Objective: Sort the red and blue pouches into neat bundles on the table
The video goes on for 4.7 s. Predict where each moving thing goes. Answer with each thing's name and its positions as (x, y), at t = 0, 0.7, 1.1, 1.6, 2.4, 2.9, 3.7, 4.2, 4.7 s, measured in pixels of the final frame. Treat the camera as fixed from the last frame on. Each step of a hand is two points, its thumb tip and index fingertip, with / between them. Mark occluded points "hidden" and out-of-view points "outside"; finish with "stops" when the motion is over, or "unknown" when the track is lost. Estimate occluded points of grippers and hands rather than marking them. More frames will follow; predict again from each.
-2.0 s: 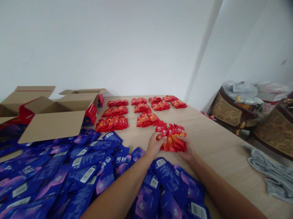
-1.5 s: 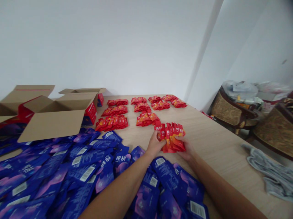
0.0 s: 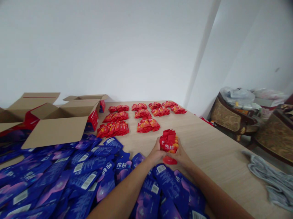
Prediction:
left hand: (168, 155)/(167, 137) (170, 143)/(168, 143) (169, 138)/(168, 144) (170, 138)/(169, 142) (169, 142)/(166, 135) (167, 141)/(165, 137) (168, 156)/(165, 135) (169, 147)/(166, 135) (168, 152)/(165, 136)
right hand: (167, 154)/(171, 137) (165, 151)/(169, 142) (165, 151)/(169, 142) (165, 150)/(169, 141) (166, 146)/(170, 137) (166, 149)/(169, 137) (168, 147)/(170, 135) (171, 144)/(171, 135) (168, 145)/(170, 136)

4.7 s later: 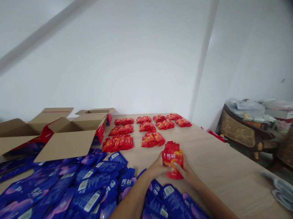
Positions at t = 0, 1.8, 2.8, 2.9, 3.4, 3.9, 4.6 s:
bundle of red pouches: (173, 159) (176, 136) stops
left hand: (175, 170)/(172, 151) (179, 146)/(171, 134) (174, 144)/(170, 134) (174, 144)/(170, 133) (174, 142)/(171, 133) (175, 143)/(171, 132) (175, 143)/(173, 133)
right hand: (175, 162)/(177, 151) (181, 132)/(179, 132) (181, 140)/(182, 132) (179, 141)/(181, 131) (180, 139)/(180, 130) (181, 139)/(182, 131) (175, 133)/(173, 131)

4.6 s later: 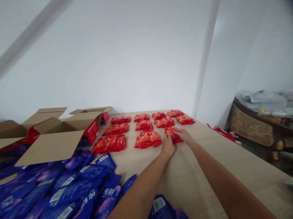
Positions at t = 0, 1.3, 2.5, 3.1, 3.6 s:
right hand: (173, 132)/(172, 130) (172, 135)/(172, 133) (183, 130)/(182, 129) (185, 135)/(185, 130) unknown

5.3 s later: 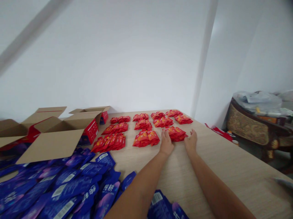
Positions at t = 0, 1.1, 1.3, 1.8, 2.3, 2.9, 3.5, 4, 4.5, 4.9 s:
bundle of red pouches: (176, 134) (173, 144) stops
left hand: (170, 145)/(169, 131) outside outside outside outside outside outside outside outside outside
right hand: (186, 138)/(191, 129) outside outside outside outside outside outside unknown

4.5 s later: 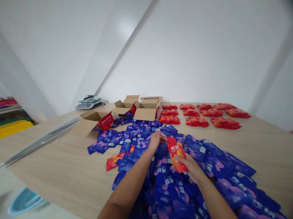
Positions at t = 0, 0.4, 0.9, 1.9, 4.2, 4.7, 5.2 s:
small stack of red pouches: (177, 155) (182, 150) (182, 150) (185, 150) (181, 149) stops
red pouch: hidden (138, 131) (149, 134) (186, 146) hidden hidden hidden
red pouch: hidden hidden hidden hidden hidden (126, 126) (167, 140)
left hand: (161, 130)/(165, 137) (136, 137)/(137, 133) unknown
right hand: (174, 154)/(174, 154) (182, 146)/(179, 148) (182, 146)/(179, 149) (184, 147)/(182, 145) (181, 149)/(180, 148) (180, 149)/(179, 148) (180, 148)/(180, 145)

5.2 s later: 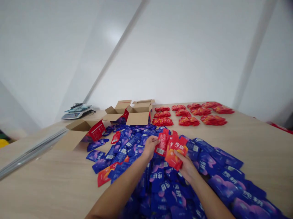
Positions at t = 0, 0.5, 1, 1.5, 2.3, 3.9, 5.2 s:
red pouch: (162, 144) (171, 141) hidden hidden hidden hidden hidden
red pouch: (127, 159) (127, 159) (127, 159) (127, 159) (127, 159) hidden (147, 137)
left hand: (160, 141)/(158, 140) (172, 139)/(173, 138) (176, 143)/(178, 143) (171, 136)/(173, 141) (119, 137)/(119, 137) unknown
right hand: (174, 150)/(173, 147) (176, 150)/(175, 145) (175, 150)/(174, 146) (169, 156)/(168, 152) (174, 151)/(175, 149) stops

